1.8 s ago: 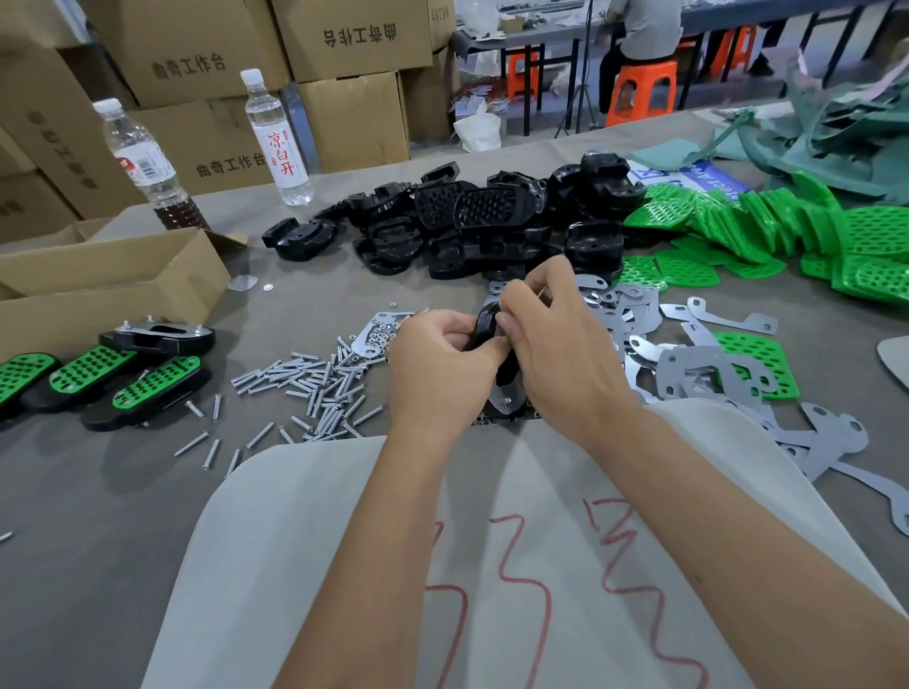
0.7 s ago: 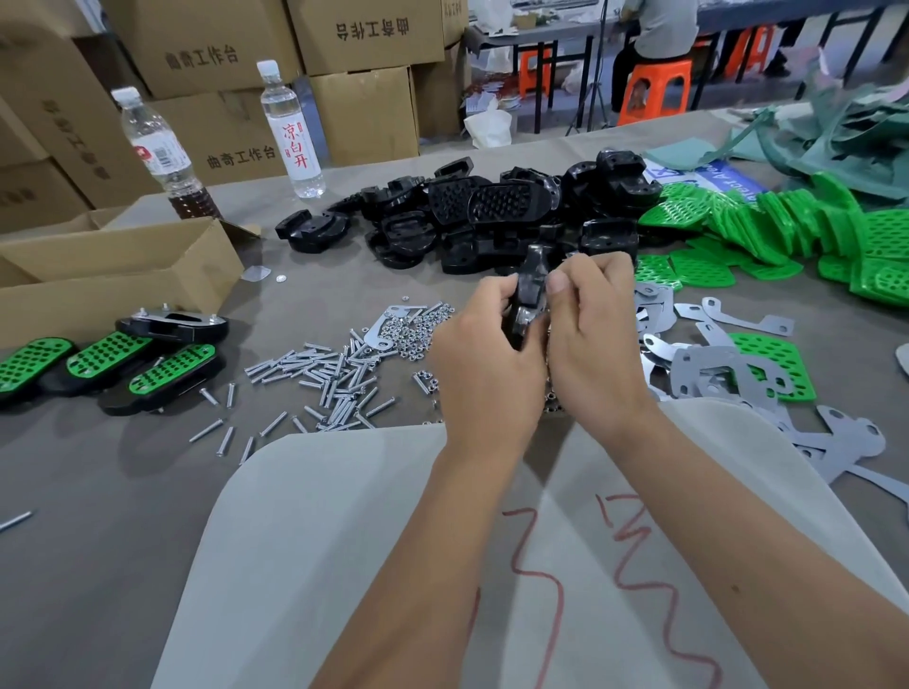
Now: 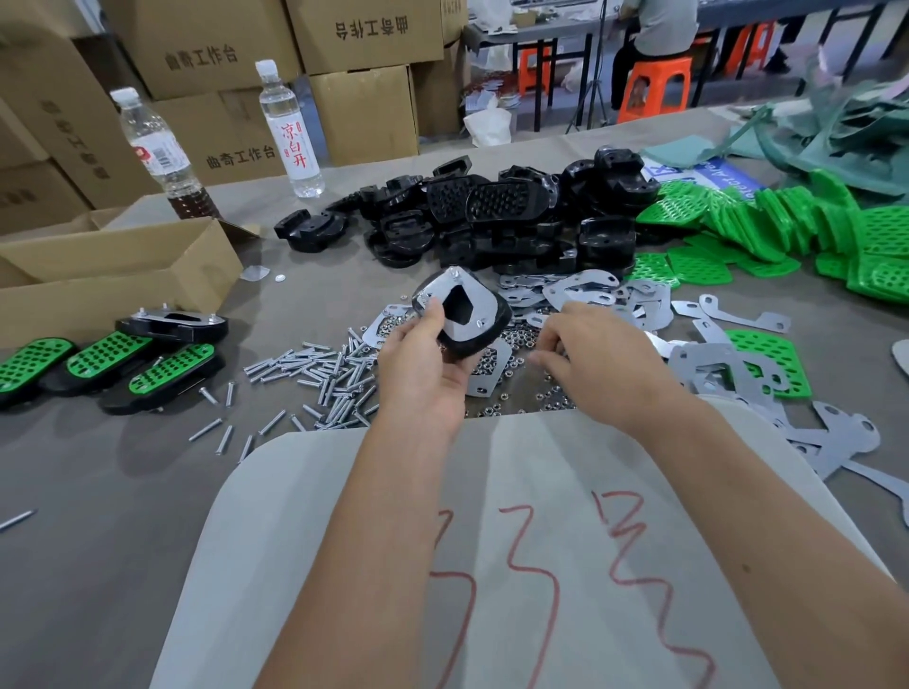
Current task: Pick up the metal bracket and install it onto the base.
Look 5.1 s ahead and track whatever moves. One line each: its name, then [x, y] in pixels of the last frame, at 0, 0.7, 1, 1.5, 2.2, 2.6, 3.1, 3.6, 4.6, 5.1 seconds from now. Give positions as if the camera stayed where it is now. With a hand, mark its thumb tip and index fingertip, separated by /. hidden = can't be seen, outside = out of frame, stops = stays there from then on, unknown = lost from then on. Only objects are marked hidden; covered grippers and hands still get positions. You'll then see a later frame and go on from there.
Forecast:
black base with metal bracket: [463, 310] [451, 311] [457, 311] [475, 315] [477, 316] [480, 317] [475, 316] [463, 316] [454, 318] [151, 309]
left hand: [444, 304]/[446, 312] [459, 324]/[443, 309] [467, 325]/[446, 309] [497, 340]/[464, 304] [498, 341]/[468, 307] [500, 344]/[471, 310] [489, 337]/[464, 314] [489, 337]/[451, 312] [463, 323]/[429, 324] [184, 325]/[132, 317]
right hand: [528, 349]/[546, 360] [542, 344]/[542, 337] [529, 340]/[529, 336] [507, 342]/[505, 332] [504, 347]/[502, 335] [502, 350]/[511, 348] [525, 306]/[528, 347] [501, 334]/[514, 340] [497, 321]/[513, 326] [213, 313]/[193, 288]

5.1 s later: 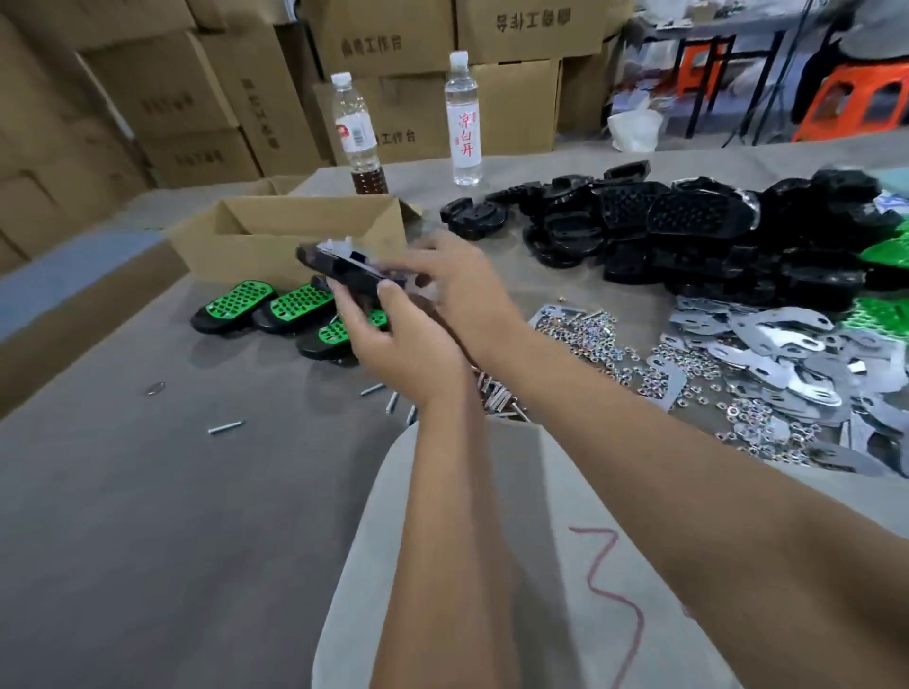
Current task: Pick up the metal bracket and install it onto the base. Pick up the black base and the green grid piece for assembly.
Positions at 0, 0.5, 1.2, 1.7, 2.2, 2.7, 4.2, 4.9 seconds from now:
black base with metal bracket: [349, 273] [320, 321] stops
black plastic base: [696, 214] [696, 214] [682, 221] [673, 226] [761, 346] outside [652, 341] [650, 330]
green grid piece: outside outside outside outside outside outside [754, 326] [758, 320]
left hand: [387, 294]/[345, 279] [423, 306]/[421, 295] [654, 316]/[665, 304] [647, 310]/[654, 300] [814, 299]/[782, 292] outside [639, 344]/[646, 330] [638, 335]/[643, 323]
right hand: [407, 286]/[393, 260] [499, 321]/[491, 302] [705, 296]/[689, 272] [658, 271]/[674, 220] [796, 274]/[793, 277] outside [761, 319]/[761, 316] [759, 327]/[783, 295]

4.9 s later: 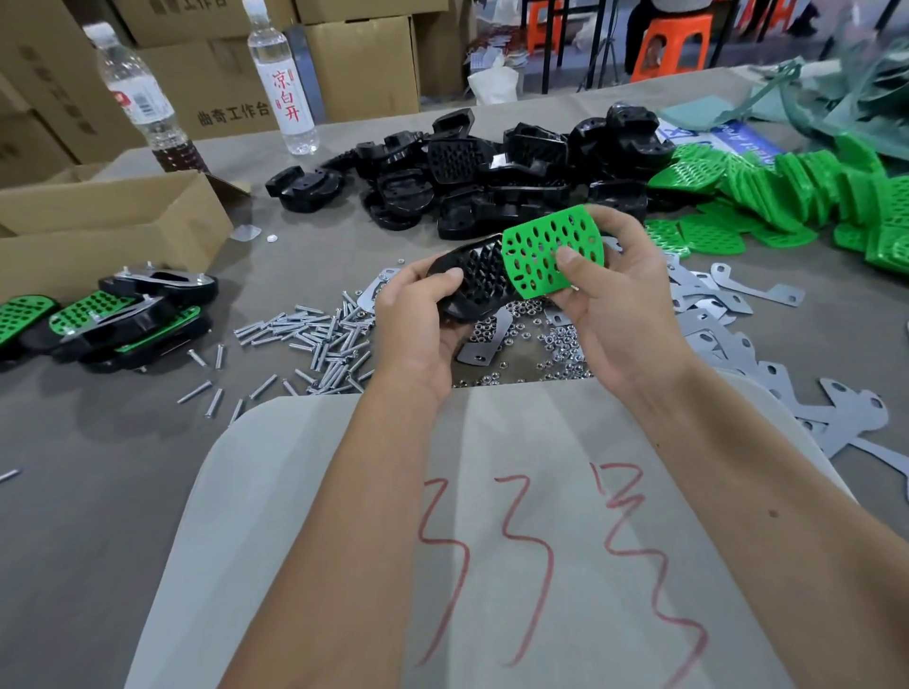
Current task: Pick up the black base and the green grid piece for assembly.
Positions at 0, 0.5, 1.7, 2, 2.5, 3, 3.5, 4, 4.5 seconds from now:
black plastic base: [479, 278] [485, 292] [480, 294] [496, 289] [500, 275] [498, 267] [497, 275] [519, 287] [508, 289]
green grid piece: [552, 251] [504, 290] [498, 295] [516, 288] [522, 272] [513, 264] [514, 272] [538, 286] [528, 292]
left hand: [460, 284]/[460, 272] [451, 267]/[479, 267] [483, 300]/[470, 266] [500, 294]/[489, 260] [491, 274]/[481, 263] [475, 270]/[483, 262] [484, 276]/[479, 264] [500, 276]/[508, 275] [498, 275]/[502, 278]
right hand: [557, 258]/[571, 225] [508, 289]/[518, 244] [505, 292]/[545, 258] [515, 291]/[522, 264] [534, 272]/[508, 263] [562, 223]/[509, 249] [569, 229]/[518, 256] [535, 276]/[518, 263] [526, 286]/[518, 272]

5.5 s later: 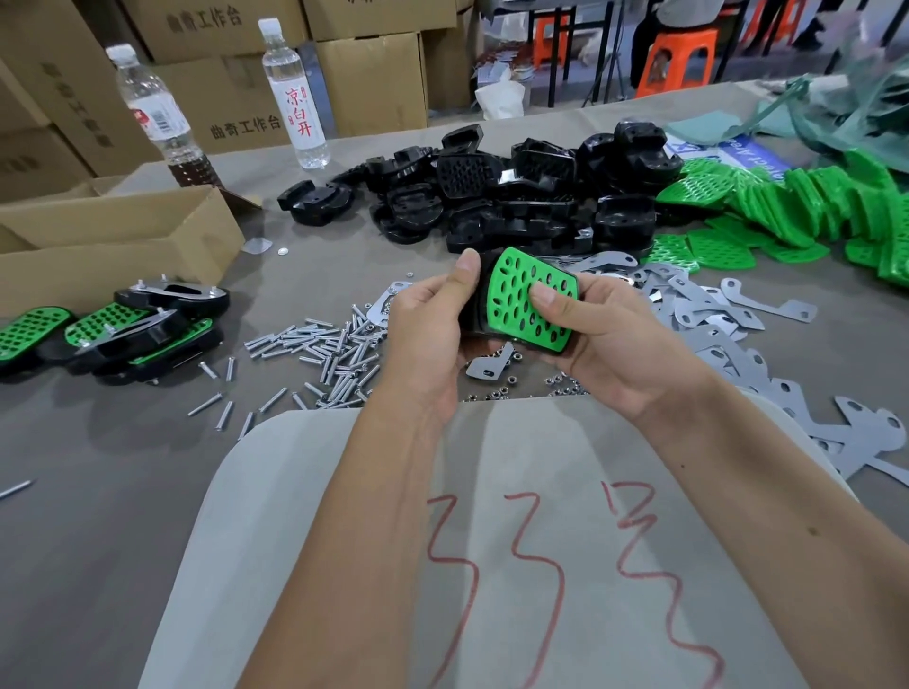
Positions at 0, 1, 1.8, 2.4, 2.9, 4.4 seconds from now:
black plastic base: [504, 297] [518, 307] [527, 284] [530, 302] [516, 293] [474, 298]
green grid piece: [531, 300] [535, 310] [539, 295] [534, 316] [516, 304] [479, 310]
left hand: [475, 257]/[510, 287] [510, 311]/[508, 295] [501, 294]/[506, 297] [497, 284]/[509, 298] [495, 289]/[503, 305] [456, 270]/[472, 279]
right hand: [535, 296]/[515, 289] [530, 305]/[525, 297] [540, 307]/[530, 284] [547, 282]/[518, 293] [541, 293]/[516, 286] [503, 348]/[492, 327]

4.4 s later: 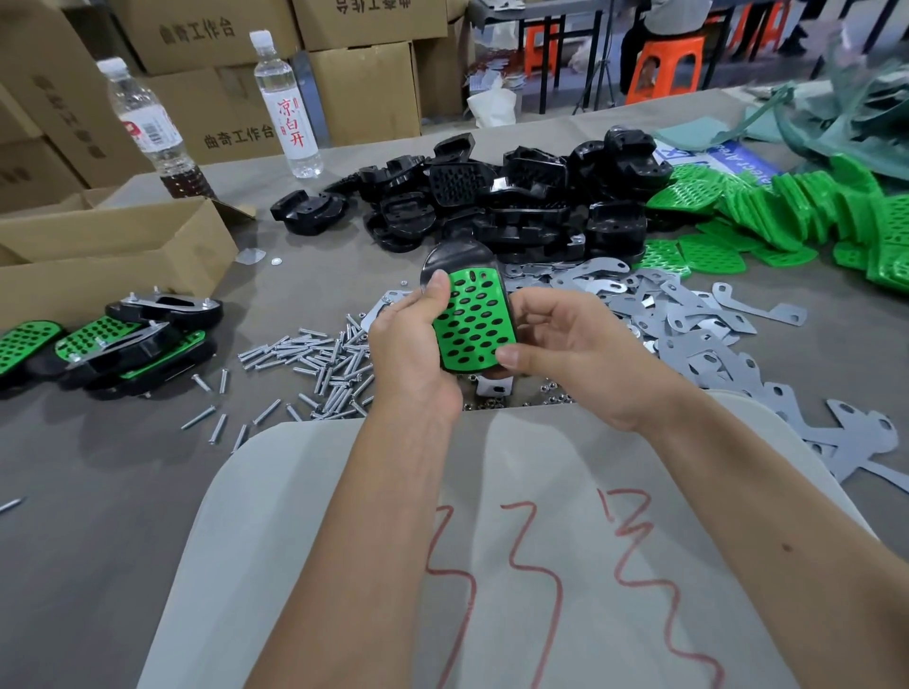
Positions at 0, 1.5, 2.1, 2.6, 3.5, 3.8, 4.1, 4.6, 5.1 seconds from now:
black plastic base: [467, 307] [457, 323] [476, 324] [484, 307] [504, 310] [538, 287] [539, 293] [515, 324] [514, 325]
green grid piece: [473, 318] [460, 335] [482, 337] [490, 320] [503, 324] [534, 300] [536, 306] [515, 335] [516, 336]
left hand: [449, 279]/[465, 287] [454, 303]/[465, 292] [482, 303]/[480, 296] [480, 285]/[485, 273] [501, 296]/[506, 263] [440, 289]/[444, 304] [447, 358]/[434, 355] [484, 297]/[478, 295] [484, 298]/[481, 300]
right hand: [497, 357]/[486, 335] [515, 305]/[503, 302] [519, 308]/[517, 319] [514, 273]/[528, 290] [525, 284]/[504, 277] [557, 268]/[546, 267] [560, 271]/[546, 276] [521, 281]/[519, 293] [522, 283]/[525, 301]

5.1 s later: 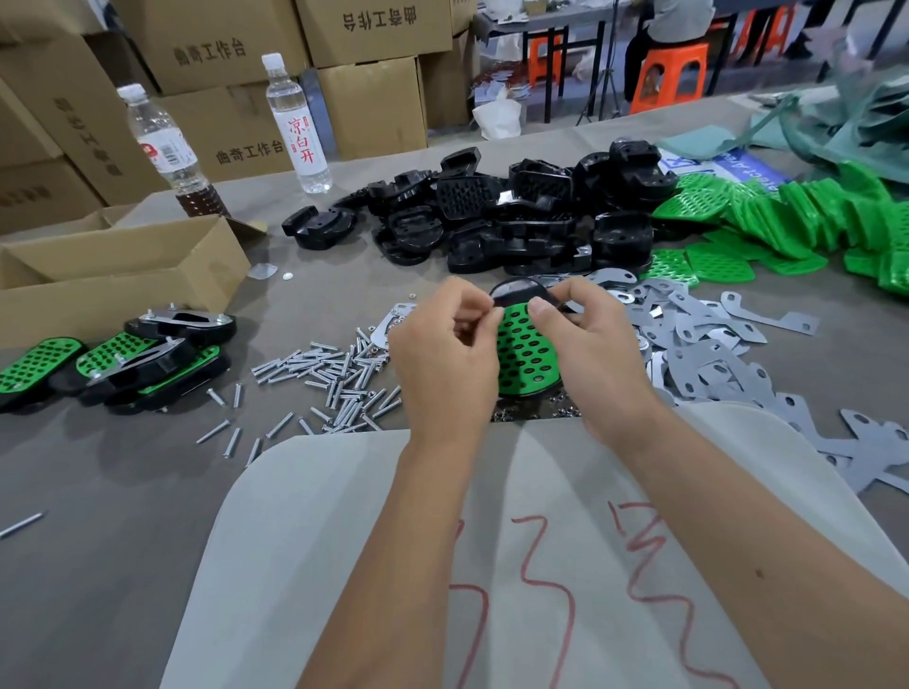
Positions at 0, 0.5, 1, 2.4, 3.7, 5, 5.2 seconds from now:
black plastic base: [523, 338] [529, 340] [527, 339] [538, 331] [350, 299] [460, 305] [458, 294]
green grid piece: [524, 349] [532, 350] [529, 351] [543, 342] [362, 300] [469, 309] [468, 298]
left hand: [493, 312]/[489, 314] [495, 327]/[493, 333] [501, 319]/[497, 327] [517, 298]/[522, 338] [313, 301]/[326, 318] [474, 309]/[434, 291] [472, 301]/[427, 284]
right hand: [530, 297]/[533, 314] [541, 297]/[539, 313] [537, 297]/[537, 314] [552, 288]/[537, 305] [432, 395]/[424, 362] [506, 322]/[518, 331] [505, 302]/[513, 310]

